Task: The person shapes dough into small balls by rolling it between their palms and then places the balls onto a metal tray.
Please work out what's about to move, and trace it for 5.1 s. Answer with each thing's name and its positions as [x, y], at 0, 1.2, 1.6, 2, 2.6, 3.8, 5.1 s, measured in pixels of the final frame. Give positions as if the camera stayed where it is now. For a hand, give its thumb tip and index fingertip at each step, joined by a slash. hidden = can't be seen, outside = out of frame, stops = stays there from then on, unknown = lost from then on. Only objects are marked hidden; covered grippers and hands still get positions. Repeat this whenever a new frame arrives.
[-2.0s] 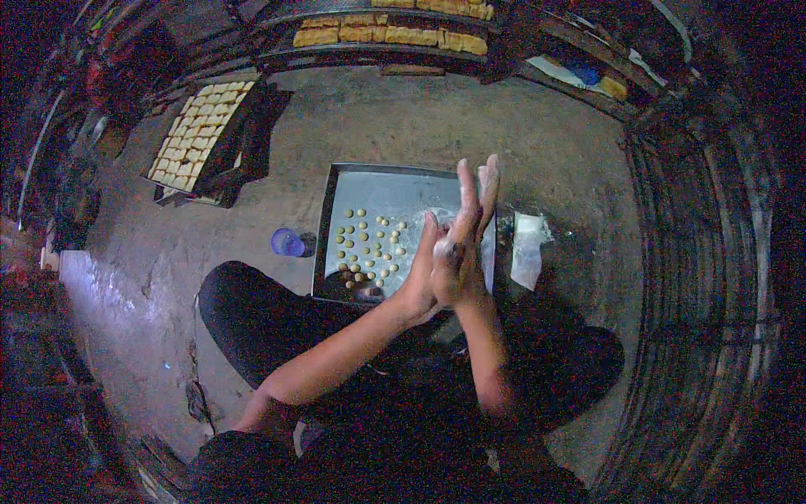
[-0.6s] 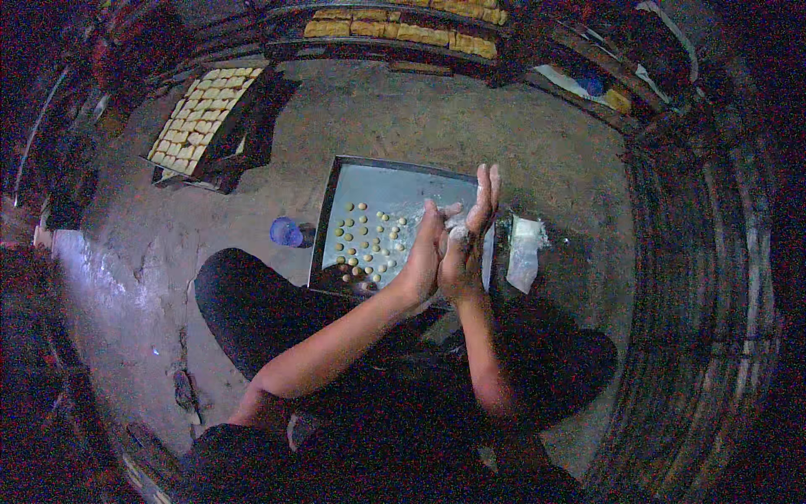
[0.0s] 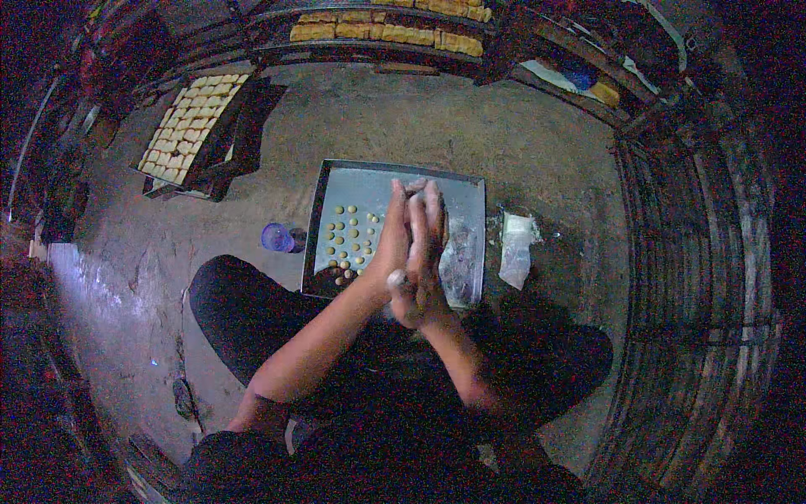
left hand: [400, 199]/[431, 189] [397, 196]/[443, 192] [395, 191]/[444, 189] [410, 201]/[449, 186] [365, 187]/[423, 175] [415, 211]/[441, 197] [389, 260]/[390, 245]

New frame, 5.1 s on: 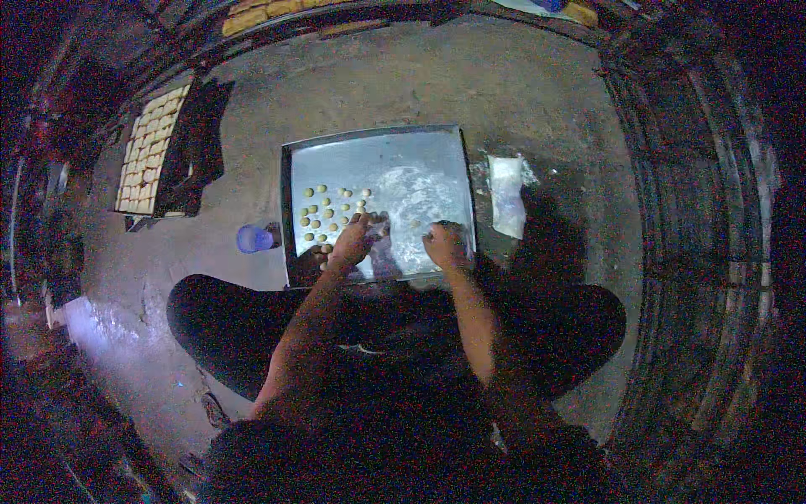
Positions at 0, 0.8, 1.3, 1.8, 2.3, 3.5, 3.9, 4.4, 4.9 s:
small pale dough ball: hidden [327, 198] [345, 180] hidden hidden [357, 233] [358, 236] hidden hidden
left hand: [375, 235]/[373, 219] [344, 187]/[341, 185] [341, 163]/[351, 155] [362, 217]/[386, 167] [360, 192]/[402, 177] [325, 179]/[369, 160] [311, 167]/[356, 144] [305, 170]/[344, 149] [341, 203]/[362, 169]
right hand: [424, 238]/[431, 230] [416, 212]/[420, 206] [353, 198]/[350, 170] [334, 270]/[372, 154] [383, 251]/[427, 147] [336, 291]/[371, 173] [344, 289]/[374, 175] [325, 299]/[343, 189] [323, 316]/[337, 190]

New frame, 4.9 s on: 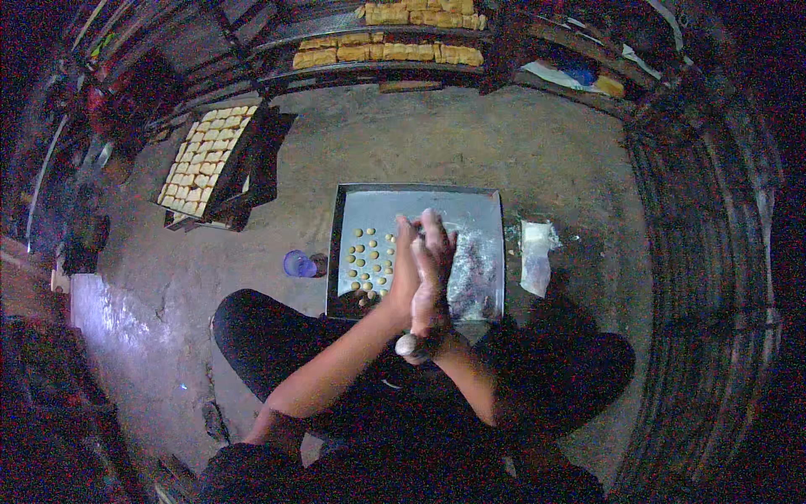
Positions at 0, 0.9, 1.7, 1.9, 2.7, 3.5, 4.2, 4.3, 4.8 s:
left hand: [416, 239]/[432, 216] [402, 245]/[422, 208] [407, 218]/[442, 208] [388, 217]/[412, 198] [390, 224]/[432, 213] [393, 228]/[439, 204] [402, 218]/[451, 213] [394, 224]/[438, 206] [410, 257]/[447, 219]
right hand: [408, 319]/[434, 222] [407, 326]/[424, 219] [438, 266]/[463, 192] [390, 322]/[414, 215] [403, 300]/[425, 228] [421, 267]/[450, 204] [434, 261]/[455, 189] [407, 286]/[426, 207] [428, 275]/[449, 198]

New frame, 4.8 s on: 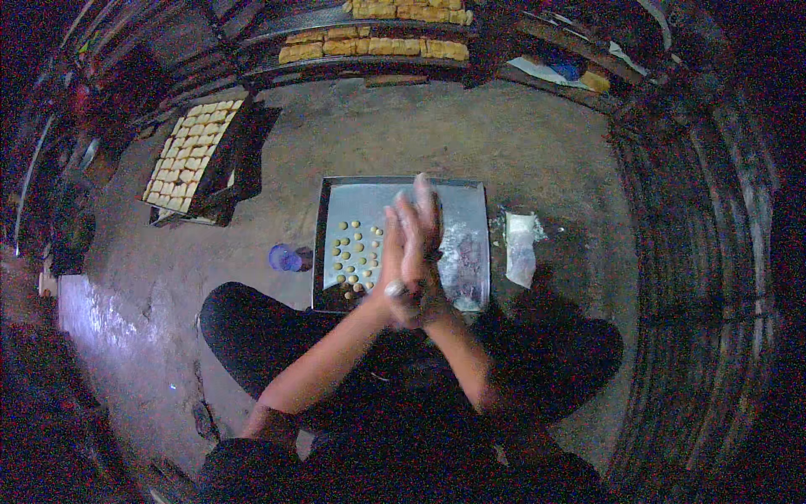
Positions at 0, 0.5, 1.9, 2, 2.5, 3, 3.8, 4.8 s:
left hand: [387, 247]/[424, 207] [395, 219]/[438, 213] [364, 219]/[407, 191] [359, 222]/[401, 186] [377, 241]/[394, 199] [397, 238]/[416, 201] [372, 206]/[410, 195] [394, 212]/[420, 196]
right hand: [406, 263]/[425, 186] [422, 249]/[432, 178] [393, 280]/[406, 196] [383, 293]/[395, 204] [373, 298]/[393, 210] [383, 286]/[413, 186] [398, 274]/[418, 204] [420, 276]/[437, 196]

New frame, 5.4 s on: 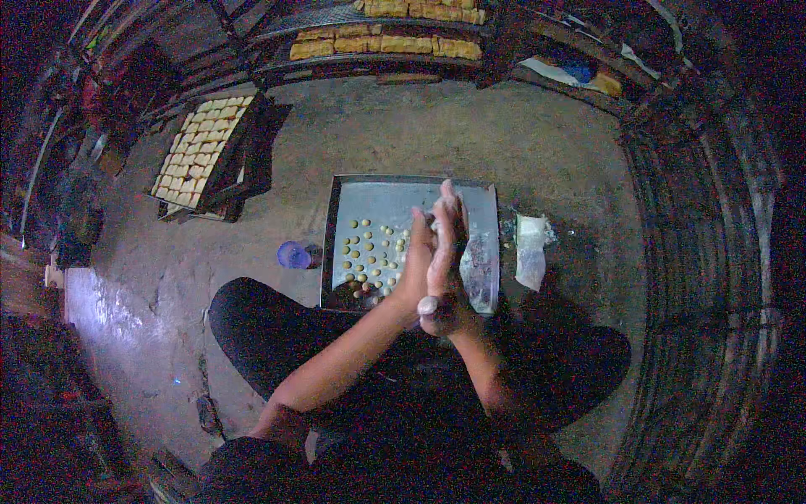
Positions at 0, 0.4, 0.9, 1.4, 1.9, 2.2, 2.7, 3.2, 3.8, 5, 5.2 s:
left hand: [411, 212]/[445, 205] [406, 215]/[446, 197] [411, 205]/[451, 202] [406, 210]/[435, 202] [397, 205]/[430, 198] [412, 214]/[450, 211] [414, 217]/[453, 215] [412, 213]/[452, 212] [409, 207]/[448, 208] [412, 212]/[435, 196] [434, 222]/[465, 221]
right hand: [432, 290]/[457, 189] [424, 276]/[447, 193] [424, 280]/[452, 196] [408, 306]/[434, 208] [410, 299]/[433, 206] [444, 260]/[466, 188] [440, 260]/[466, 191] [445, 259]/[469, 186] [445, 257]/[465, 195] [424, 294]/[444, 200] [458, 268]/[473, 182]

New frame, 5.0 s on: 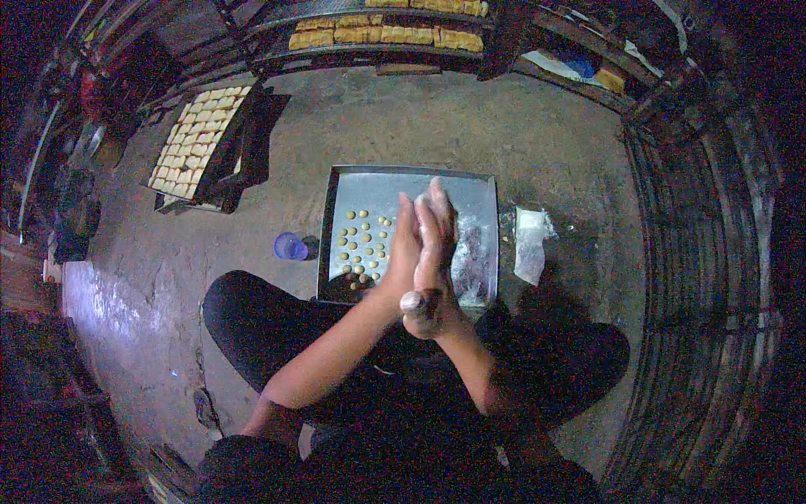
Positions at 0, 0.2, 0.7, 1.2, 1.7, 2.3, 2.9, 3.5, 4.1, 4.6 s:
left hand: [409, 203]/[432, 187] [431, 214]/[463, 213] [428, 212]/[462, 212] [426, 213]/[459, 205] [421, 215]/[456, 202] [406, 198]/[444, 191] [394, 202]/[428, 191] [387, 205]/[437, 196] [411, 207]/[441, 203] [418, 216]/[439, 204]
right hand: [421, 286]/[442, 191] [455, 260]/[471, 173] [454, 270]/[477, 173] [436, 261]/[466, 172] [431, 260]/[456, 175] [425, 259]/[451, 186] [407, 285]/[431, 200] [397, 295]/[419, 202] [404, 285]/[428, 192] [404, 287]/[426, 194]

